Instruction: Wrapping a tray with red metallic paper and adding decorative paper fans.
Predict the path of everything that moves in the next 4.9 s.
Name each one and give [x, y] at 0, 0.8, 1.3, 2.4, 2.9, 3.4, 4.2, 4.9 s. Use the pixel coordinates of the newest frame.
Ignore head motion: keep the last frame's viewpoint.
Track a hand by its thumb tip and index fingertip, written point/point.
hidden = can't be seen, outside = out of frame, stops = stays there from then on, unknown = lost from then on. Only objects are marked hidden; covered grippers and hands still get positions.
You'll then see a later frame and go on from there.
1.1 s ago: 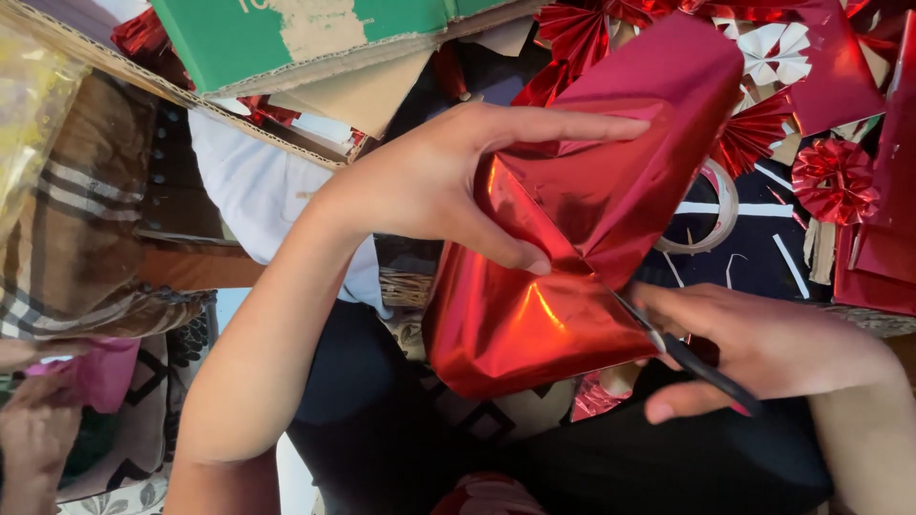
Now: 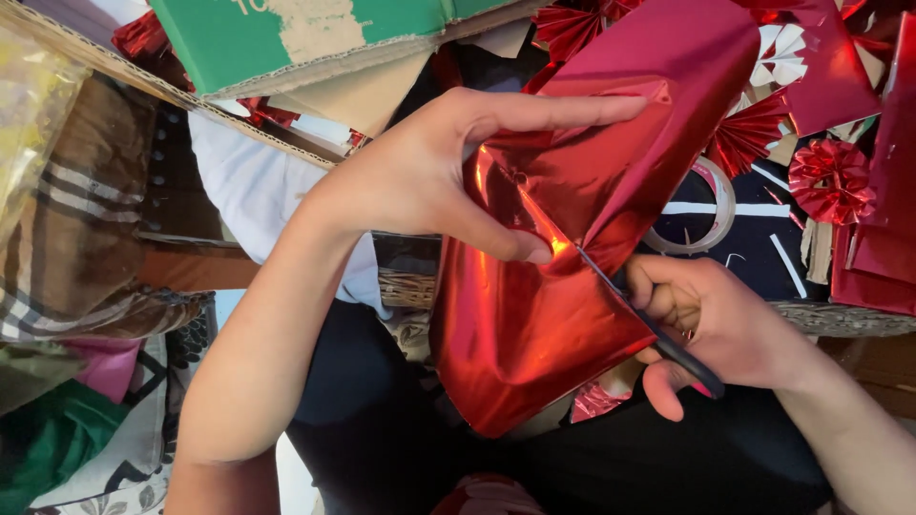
red metallic paper sheet: [587, 222] [588, 229] [590, 219] [578, 224] [578, 246] [583, 255] [595, 262] [590, 268]
black-handled scissors: [651, 329] [635, 324] [634, 319] [626, 324] [625, 324] [620, 324] [614, 319] [612, 314]
left hand: [547, 260]/[640, 104] [555, 282]/[655, 132] [549, 271]/[656, 130] [569, 302]/[665, 156] [572, 308]/[678, 170] [582, 321]/[684, 185] [591, 338]/[696, 213] [587, 347]/[698, 234]
right hand: [634, 394]/[657, 331] [617, 401]/[643, 330] [620, 393]/[654, 320] [595, 398]/[646, 330] [600, 404]/[637, 330] [600, 395]/[643, 328] [590, 401]/[631, 332] [593, 380]/[621, 331]

